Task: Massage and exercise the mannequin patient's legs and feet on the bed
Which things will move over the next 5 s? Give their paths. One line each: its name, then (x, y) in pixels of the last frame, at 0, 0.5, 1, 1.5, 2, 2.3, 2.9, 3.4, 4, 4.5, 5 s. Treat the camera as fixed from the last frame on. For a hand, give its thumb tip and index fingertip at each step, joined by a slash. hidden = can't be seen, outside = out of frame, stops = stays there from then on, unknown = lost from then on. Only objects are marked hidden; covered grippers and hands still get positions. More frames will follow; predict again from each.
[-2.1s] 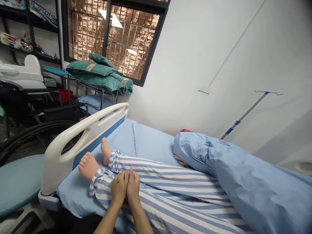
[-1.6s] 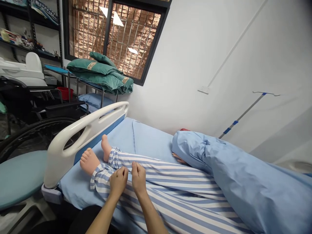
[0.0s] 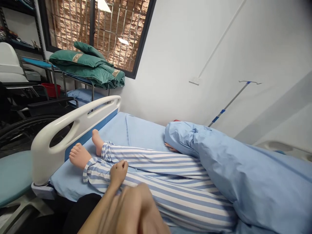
left hand: (125, 162)/(126, 168) (126, 162)/(126, 169) (126, 163)/(126, 169) (127, 162)/(126, 168) (133, 154)/(130, 163) (134, 163)/(132, 170) (132, 161)/(135, 166) (137, 155)/(135, 163) (136, 158)/(135, 166) (138, 160)/(137, 168) (144, 157)/(142, 165)
right hand: (99, 148)/(96, 160) (70, 147)/(76, 155) (131, 165)/(133, 179) (131, 162)/(130, 171) (136, 161)/(133, 169) (137, 161)/(136, 169) (134, 158)/(134, 165) (138, 158)/(136, 165) (139, 158)/(137, 165) (141, 161)/(138, 169) (144, 160)/(140, 164)

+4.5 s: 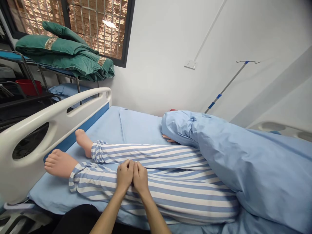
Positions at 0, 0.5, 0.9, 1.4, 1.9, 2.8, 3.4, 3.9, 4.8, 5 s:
left hand: (132, 160)/(131, 170) (138, 157)/(136, 166) (139, 161)/(138, 169) (138, 161)/(137, 170) (141, 160)/(139, 170) (145, 165)/(143, 175) (151, 161)/(148, 170) (153, 165)/(153, 173) (160, 164)/(158, 173) (166, 165)/(164, 175)
right hand: (135, 162)/(133, 170) (139, 160)/(135, 164) (140, 160)/(140, 156) (146, 158)/(145, 168) (145, 163)/(144, 172) (155, 160)/(155, 171) (156, 165)/(150, 173) (158, 164)/(157, 172) (167, 168)/(165, 178) (170, 168)/(168, 178)

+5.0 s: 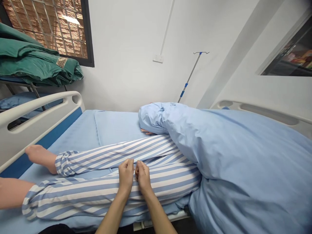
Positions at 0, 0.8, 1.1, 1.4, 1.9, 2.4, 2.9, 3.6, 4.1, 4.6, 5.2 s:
left hand: (133, 160)/(132, 170) (139, 167)/(138, 175) (144, 159)/(142, 169) (148, 162)/(148, 171) (147, 165)/(149, 174) (155, 158)/(153, 167) (156, 162)/(156, 171) (157, 164)/(158, 173) (163, 157)/(164, 167) (163, 163)/(166, 170) (145, 161)/(143, 172)
right hand: (139, 161)/(138, 171) (144, 164)/(144, 173) (148, 163)/(147, 171) (151, 162)/(149, 169) (155, 159)/(157, 168) (158, 159)/(156, 167) (160, 159)/(158, 166) (164, 161)/(165, 170) (169, 160)/(168, 168) (173, 155)/(176, 164) (173, 158)/(175, 166)

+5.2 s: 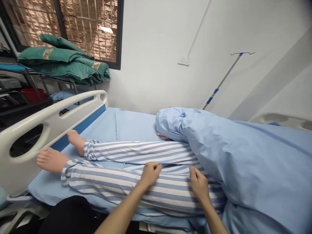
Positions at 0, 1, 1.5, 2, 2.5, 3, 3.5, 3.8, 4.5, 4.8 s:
left hand: (159, 164)/(156, 173) (91, 155)/(87, 163) (86, 154)/(91, 155) (86, 146)/(85, 155) (90, 153)/(94, 158) (90, 153)/(93, 159) (90, 146)/(89, 154) (97, 155)/(97, 160) (95, 154)/(99, 158) (100, 153)/(103, 159)
right hand: (190, 168)/(192, 177) (127, 160)/(131, 168) (87, 156)/(83, 162) (89, 153)/(85, 161) (90, 151)/(87, 159) (92, 156)/(89, 162) (97, 153)/(94, 161) (99, 152)/(96, 159) (97, 155)/(95, 162) (102, 153)/(97, 159)

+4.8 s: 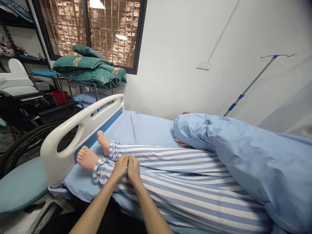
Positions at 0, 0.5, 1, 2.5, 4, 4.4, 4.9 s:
left hand: (128, 155)/(130, 161) (129, 158)/(131, 164) (130, 158)/(132, 166) (137, 160)/(138, 167) (145, 161)/(146, 169) (150, 160)/(149, 168) (154, 163)/(154, 171)
right hand: (131, 155)/(126, 161) (133, 154)/(131, 162) (136, 152)/(134, 162) (141, 159)/(140, 167) (151, 161)/(150, 170) (154, 161)/(152, 170) (157, 161)/(152, 163)

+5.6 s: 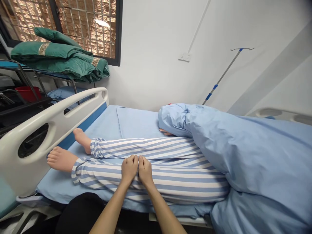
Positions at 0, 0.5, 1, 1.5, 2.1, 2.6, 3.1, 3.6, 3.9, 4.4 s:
left hand: (136, 157)/(136, 164) (143, 151)/(141, 161) (142, 156)/(143, 164) (144, 158)/(145, 166) (151, 158)/(152, 166) (152, 160)/(152, 168) (157, 162)/(157, 170) (161, 162)/(161, 172) (161, 163)/(161, 172) (164, 163)/(164, 172)
right hand: (140, 157)/(138, 164) (144, 155)/(141, 161) (146, 154)/(146, 162) (149, 156)/(148, 165) (155, 155)/(150, 162) (161, 157)/(161, 167) (163, 161)/(161, 169) (165, 161)/(164, 168) (169, 158)/(170, 167) (169, 162)/(168, 169)

